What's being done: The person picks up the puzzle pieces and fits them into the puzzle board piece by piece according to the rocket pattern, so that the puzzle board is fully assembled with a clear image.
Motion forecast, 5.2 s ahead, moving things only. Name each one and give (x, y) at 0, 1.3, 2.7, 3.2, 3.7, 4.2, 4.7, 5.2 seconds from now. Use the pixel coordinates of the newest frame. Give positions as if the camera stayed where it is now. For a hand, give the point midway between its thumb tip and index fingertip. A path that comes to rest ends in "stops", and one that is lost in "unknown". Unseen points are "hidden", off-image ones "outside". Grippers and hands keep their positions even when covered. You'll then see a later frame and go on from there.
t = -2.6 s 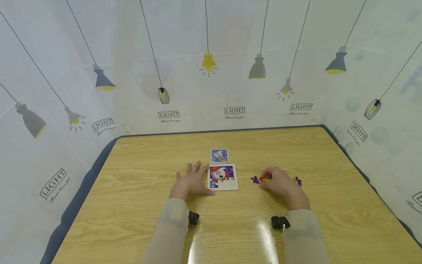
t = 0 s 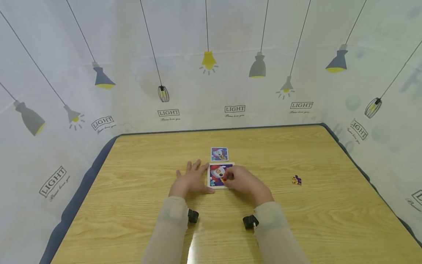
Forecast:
right hand: (224, 180) (224, 181) (224, 180) (249, 162) (284, 166) (292, 177) stops

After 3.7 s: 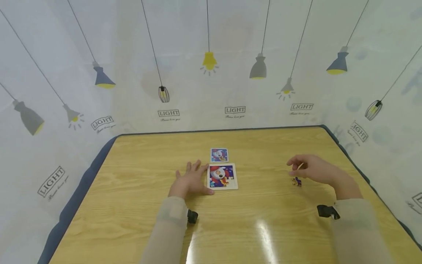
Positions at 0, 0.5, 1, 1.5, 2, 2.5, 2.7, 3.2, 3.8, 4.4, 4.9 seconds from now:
purple and yellow puzzle piece: (297, 181) (297, 180) (297, 182) (297, 181) (295, 182) (277, 181) (265, 182) (240, 181) (230, 181) stops
right hand: (284, 168) (292, 179) (292, 180) (292, 180) (291, 181) (274, 179) (262, 180) (239, 180) (230, 180) stops

